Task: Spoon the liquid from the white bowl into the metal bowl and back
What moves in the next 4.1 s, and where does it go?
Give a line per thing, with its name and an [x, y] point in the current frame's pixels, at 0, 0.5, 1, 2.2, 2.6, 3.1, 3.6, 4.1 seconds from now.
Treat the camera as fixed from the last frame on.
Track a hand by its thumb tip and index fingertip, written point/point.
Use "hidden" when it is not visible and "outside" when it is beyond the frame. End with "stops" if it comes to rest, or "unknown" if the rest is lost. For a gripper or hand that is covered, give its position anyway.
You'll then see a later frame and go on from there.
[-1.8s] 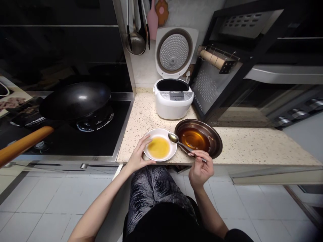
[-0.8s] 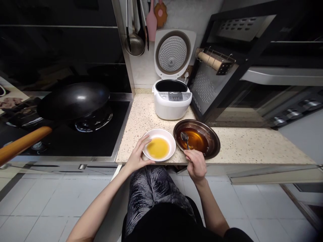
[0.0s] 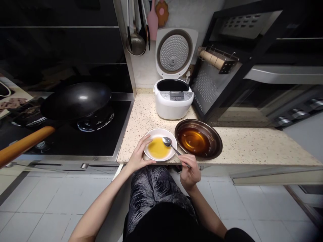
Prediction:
metal spoon: [175, 149] [169, 150] [166, 151] [192, 145] [190, 145] [190, 144] [171, 152] [167, 152]
right hand: [184, 162]/[179, 160] [178, 157]/[174, 156] [182, 156]/[178, 156] [203, 156]/[199, 154] [191, 159]/[185, 155] [200, 160]/[198, 157] [178, 163]/[172, 161] [176, 159]/[171, 159]

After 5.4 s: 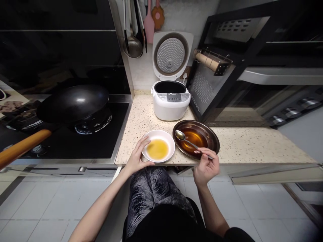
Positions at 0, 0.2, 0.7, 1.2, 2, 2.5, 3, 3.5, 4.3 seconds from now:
metal spoon: [190, 143] [194, 143] [190, 144] [188, 145] [169, 151] [165, 150] stops
right hand: [204, 153]/[201, 153] [203, 153]/[199, 152] [193, 154]/[187, 153] [197, 160]/[193, 160] [181, 160]/[176, 160] [177, 156]/[173, 158] [177, 156]/[172, 158] [173, 154]/[170, 155] [176, 156]/[172, 158]

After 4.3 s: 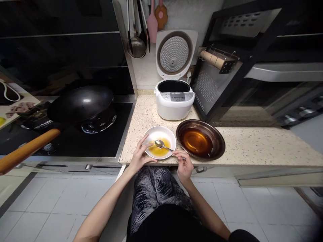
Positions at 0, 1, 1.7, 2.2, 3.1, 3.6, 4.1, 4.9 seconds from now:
metal spoon: [168, 149] [182, 144] [194, 143] [194, 144] [172, 151] [171, 151] [171, 151] [173, 149]
right hand: [180, 156]/[175, 158] [198, 154]/[194, 155] [199, 155]/[195, 154] [196, 157]/[191, 154] [183, 158]/[178, 159] [184, 158]/[179, 159] [183, 159]/[178, 160] [189, 157]/[185, 158]

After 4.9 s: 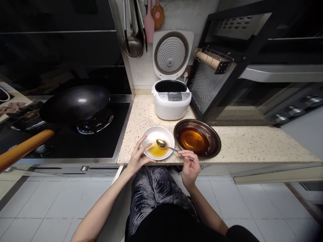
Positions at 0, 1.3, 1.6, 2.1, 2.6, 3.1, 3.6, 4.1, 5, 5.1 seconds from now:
metal spoon: [171, 149] [189, 144] [188, 144] [174, 149] [171, 153] [169, 154] [167, 154] [175, 148] [195, 143] [195, 144]
right hand: [186, 156]/[182, 157] [192, 156]/[187, 155] [192, 157]/[187, 155] [186, 161]/[182, 160] [184, 160]/[179, 161] [184, 159]/[179, 160] [184, 158]/[179, 159] [193, 155]/[189, 155] [210, 152]/[206, 152] [208, 153]/[204, 152]

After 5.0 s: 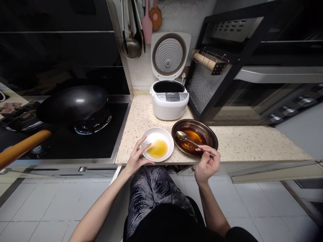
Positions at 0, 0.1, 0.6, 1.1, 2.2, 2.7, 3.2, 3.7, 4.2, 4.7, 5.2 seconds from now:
metal spoon: [192, 143] [192, 143] [185, 145] [186, 145] [167, 154] [164, 155] [167, 150] [177, 145] [188, 143] [189, 144] [185, 146]
right hand: [207, 151]/[203, 151] [205, 152]/[201, 151] [186, 158]/[181, 156] [190, 158]/[185, 155] [181, 161]/[176, 161] [179, 158]/[174, 159] [184, 156]/[179, 156] [195, 153]/[191, 153] [206, 152]/[202, 151] [195, 156]/[191, 153] [186, 157]/[180, 155]

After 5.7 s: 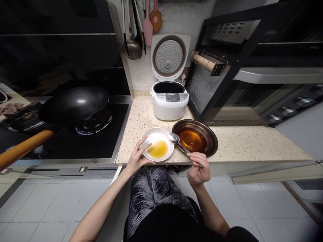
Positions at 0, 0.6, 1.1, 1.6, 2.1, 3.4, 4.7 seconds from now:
metal spoon: [182, 147] [170, 153] [166, 154] [164, 154] [170, 149] [191, 143] [171, 152]
right hand: [194, 162]/[191, 159] [183, 160]/[177, 160] [181, 158]/[176, 159] [180, 157]/[175, 158] [187, 154]/[183, 154] [203, 151]/[199, 150] [181, 164]/[176, 162]

